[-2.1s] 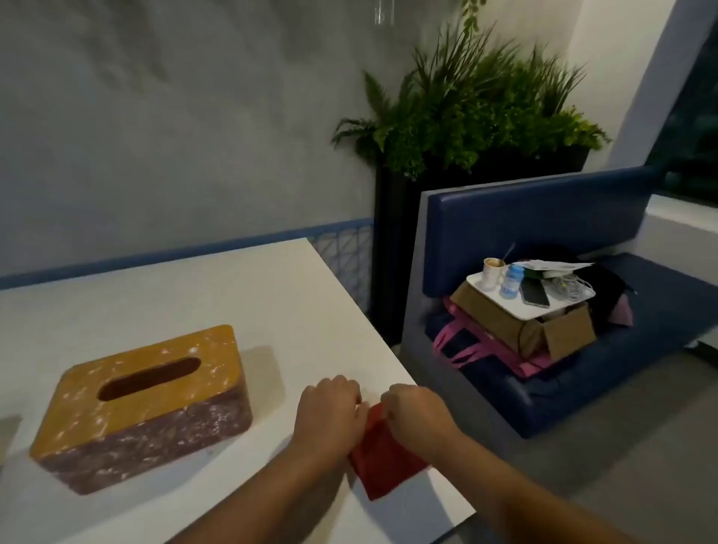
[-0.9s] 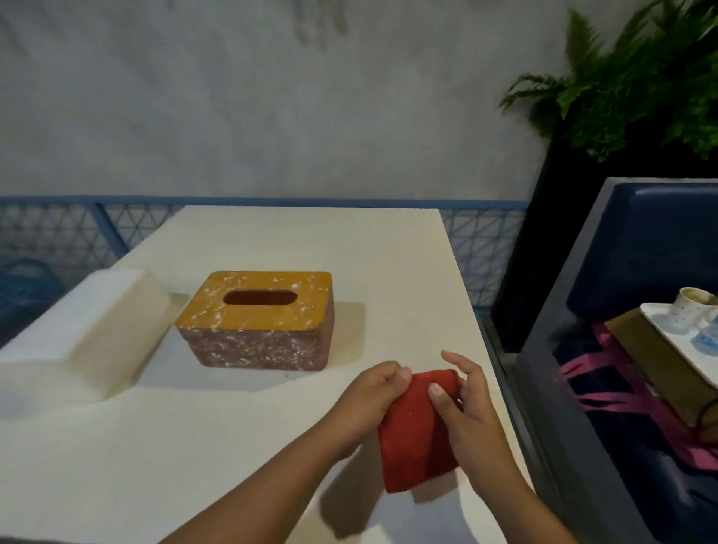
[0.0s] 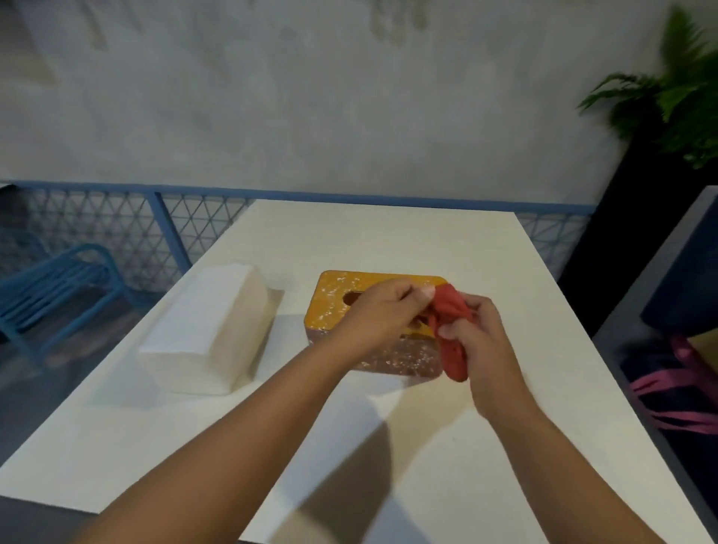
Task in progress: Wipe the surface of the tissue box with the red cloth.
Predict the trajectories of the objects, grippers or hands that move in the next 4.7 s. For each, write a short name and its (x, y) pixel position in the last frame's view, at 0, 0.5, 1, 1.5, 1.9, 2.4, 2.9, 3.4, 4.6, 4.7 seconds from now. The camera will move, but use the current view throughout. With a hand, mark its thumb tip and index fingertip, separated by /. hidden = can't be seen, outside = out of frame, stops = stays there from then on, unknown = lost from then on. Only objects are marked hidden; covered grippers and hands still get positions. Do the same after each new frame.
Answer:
red cloth: (451, 325) (463, 306) (412, 311) (398, 311) (431, 306) (436, 316) (421, 325) (421, 301) (371, 280) (381, 283)
left hand: (432, 284)/(430, 306) (356, 293)/(321, 261) (352, 298)/(331, 275) (350, 296)/(327, 270) (350, 295)/(328, 269) (351, 297)/(327, 271) (350, 298)/(331, 275) (351, 296)/(329, 271) stops
right hand: (443, 333)/(442, 301) (450, 308)/(472, 288) (408, 345)/(406, 310) (406, 329)/(404, 299) (437, 313)/(436, 297) (440, 327)/(440, 308) (424, 331)/(422, 311) (427, 308)/(424, 294) (383, 280)/(378, 269) (394, 284)/(386, 274)

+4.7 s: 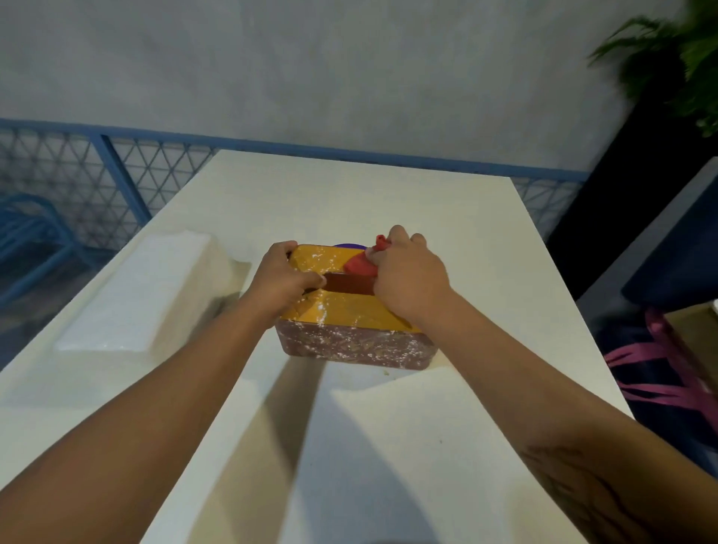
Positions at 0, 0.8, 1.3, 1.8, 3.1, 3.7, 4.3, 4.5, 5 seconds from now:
red cloth: (365, 261) (398, 258) (344, 262) (336, 252) (329, 263) (330, 257) (336, 254) (355, 246) (385, 258)
left hand: (327, 276)/(298, 241) (326, 280)/(297, 246) (325, 280)/(303, 248) (317, 277)/(308, 255) (322, 282)/(292, 241) (325, 278)/(278, 235) (324, 280)/(280, 234) (327, 279)/(306, 252) (333, 282)/(307, 243)
right hand: (380, 264)/(371, 250) (402, 257)/(407, 244) (358, 263)/(338, 246) (342, 254)/(344, 241) (336, 265)/(319, 249) (329, 253)/(321, 245) (344, 250)/(324, 242) (364, 249)/(368, 239) (384, 255)/(394, 248)

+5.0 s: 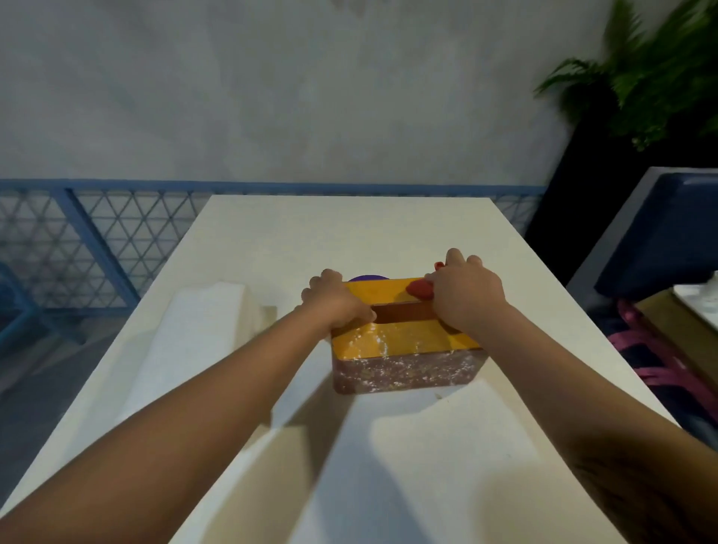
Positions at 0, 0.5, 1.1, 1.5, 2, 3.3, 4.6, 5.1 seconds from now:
red cloth: (424, 287) (435, 290) (372, 322) (340, 331) (342, 348) (384, 352) (371, 346) (390, 339)
left hand: (378, 316)/(339, 280) (365, 298)/(363, 288) (365, 292)/(364, 287) (361, 292)/(364, 286) (365, 288)/(366, 283) (362, 282)/(364, 283) stops
right hand: (426, 285)/(429, 277) (427, 284)/(437, 284) (376, 318)/(368, 306) (343, 331)/(340, 309) (346, 350)/(336, 318) (392, 324)/(391, 313) (348, 373)/(356, 334) (359, 356)/(374, 339)

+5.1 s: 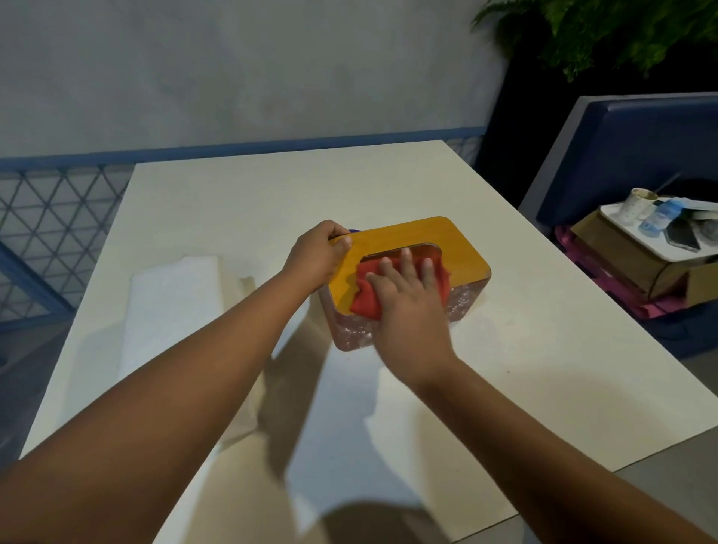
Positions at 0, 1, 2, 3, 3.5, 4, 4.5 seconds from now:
red cloth: (393, 285) (361, 308) (466, 277) (361, 301) (479, 268) (382, 305) (480, 282)
right hand: (366, 307)/(374, 289) (365, 343)/(349, 313) (453, 288)/(446, 259) (359, 319)/(336, 283) (468, 273)/(451, 245) (394, 331)/(374, 335) (484, 318)/(466, 280)

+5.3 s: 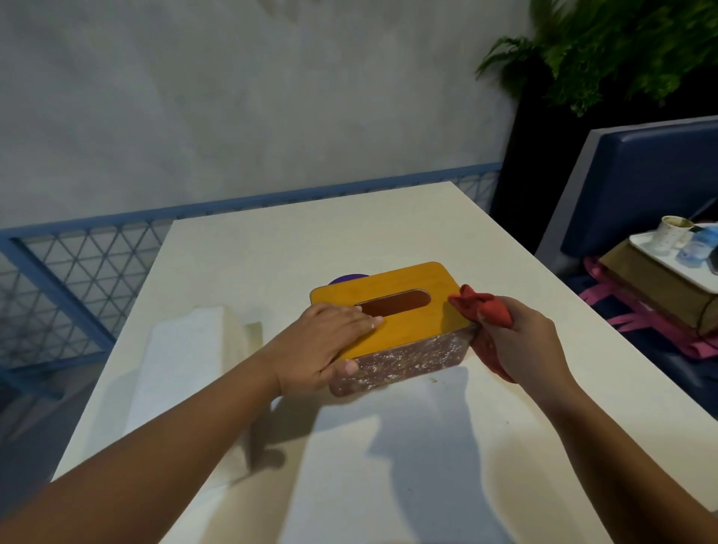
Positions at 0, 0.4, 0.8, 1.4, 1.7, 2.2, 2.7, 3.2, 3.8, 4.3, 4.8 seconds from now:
red cloth: (485, 323) (486, 325) (498, 296) (491, 277) (457, 275) (441, 265) (435, 284) (416, 298) (414, 308) (381, 309) (420, 277)
brown tissue box with yellow lid: (393, 326) (391, 325) (407, 320) (387, 333) (390, 342) (392, 345) (390, 348) (387, 348) (390, 348) stops
left hand: (364, 355)/(380, 317) (361, 347)/(381, 320) (365, 294)/(385, 285) (314, 297)/(343, 306) (321, 304)/(351, 317) (319, 306)/(349, 316) (319, 305)/(352, 318) (319, 306)/(352, 320) (316, 307)/(347, 321) (321, 305)/(346, 333) (317, 306)/(346, 320)
right hand: (478, 307)/(468, 303) (482, 307)/(471, 301) (497, 277)/(484, 267) (490, 249)/(473, 246) (448, 276)/(439, 271) (436, 269)/(430, 260) (445, 293)/(424, 269) (410, 312)/(396, 278) (386, 313)/(391, 279) (381, 290)/(365, 301) (413, 274)/(399, 269)

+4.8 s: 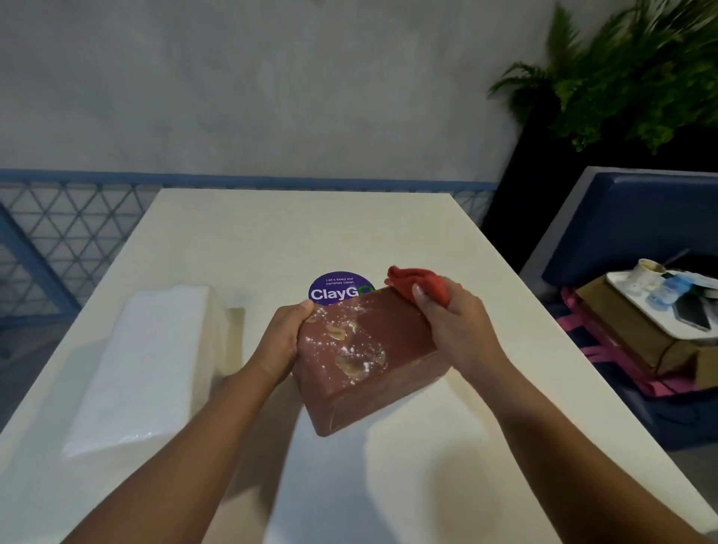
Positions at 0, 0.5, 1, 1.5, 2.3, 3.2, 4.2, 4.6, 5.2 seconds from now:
red cloth: (417, 285) (355, 300) (404, 304) (402, 291) (451, 296) (409, 296) (332, 312) (335, 347) (363, 379)
left hand: (306, 299)/(334, 317) (309, 301)/(327, 330) (310, 302)/(341, 322) (304, 300)/(337, 320) (308, 298)/(332, 328) (309, 298)/(339, 325) (319, 304)/(335, 314) (308, 311)/(321, 322) (309, 305)/(326, 326)
right hand: (411, 280)/(397, 273) (353, 291)/(335, 291) (411, 270)/(388, 282) (393, 290)/(384, 286) (474, 260)/(459, 268) (430, 260)/(404, 270) (337, 298)/(316, 300) (340, 333)/(320, 328) (376, 348)/(348, 346)

